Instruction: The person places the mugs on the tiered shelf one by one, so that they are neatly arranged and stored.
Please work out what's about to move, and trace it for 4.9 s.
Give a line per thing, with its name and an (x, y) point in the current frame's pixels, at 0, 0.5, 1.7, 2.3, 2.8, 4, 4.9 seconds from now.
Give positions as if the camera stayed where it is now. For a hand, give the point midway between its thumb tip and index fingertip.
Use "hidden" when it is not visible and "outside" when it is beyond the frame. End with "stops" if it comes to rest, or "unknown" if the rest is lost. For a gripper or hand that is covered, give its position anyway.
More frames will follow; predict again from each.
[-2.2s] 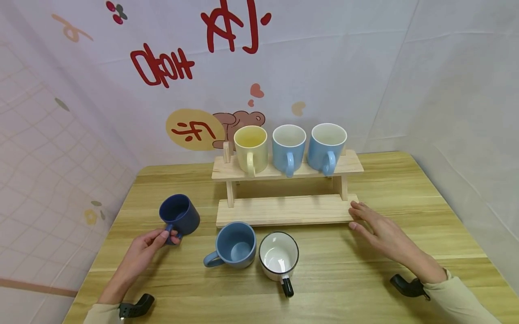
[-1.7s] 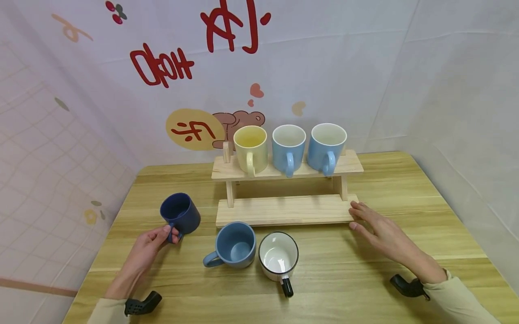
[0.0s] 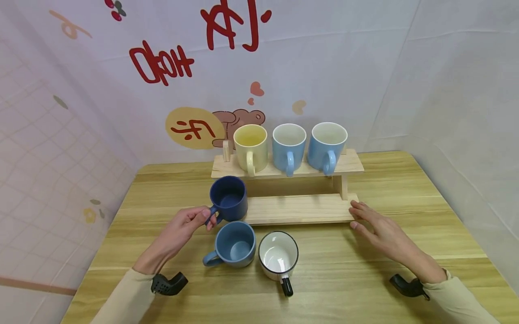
dark navy blue mug: (229, 198) (238, 200) (247, 201) stops
left hand: (209, 221) (217, 218) (226, 215) (228, 211) (215, 209) (218, 220) unknown
right hand: (352, 219) (352, 219) (353, 219) (352, 219) (352, 219) (311, 264) (287, 292)

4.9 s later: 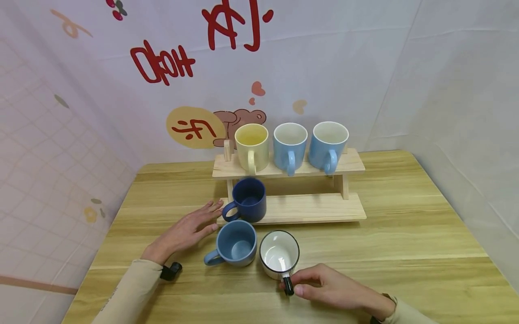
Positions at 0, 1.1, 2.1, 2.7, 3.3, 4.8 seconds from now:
white mug with black rim and handle: (279, 255) (289, 254) (296, 214) (292, 207) (290, 206) (287, 200)
right hand: (289, 291) (311, 283) (307, 245) (292, 234) (283, 231) (266, 223)

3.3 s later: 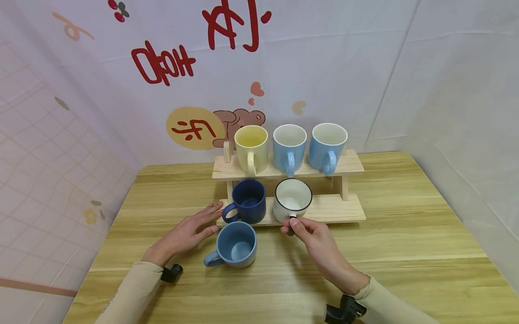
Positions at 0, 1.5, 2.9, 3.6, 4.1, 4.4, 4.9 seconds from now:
right hand: (286, 224) (269, 217) (271, 251) (223, 287) (212, 276) (209, 275) (206, 275)

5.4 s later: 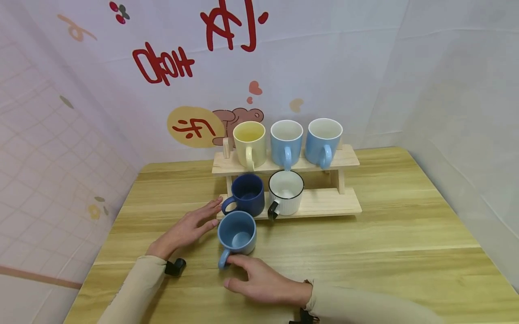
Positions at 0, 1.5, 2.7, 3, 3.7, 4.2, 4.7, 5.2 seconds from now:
wide gray-blue mug: (237, 233) (238, 241) (280, 245) (299, 243) (331, 215) (335, 201) (333, 195) (331, 193)
right hand: (219, 275) (253, 267) (307, 261) (329, 260) (357, 239) (352, 224) (344, 218) (334, 216)

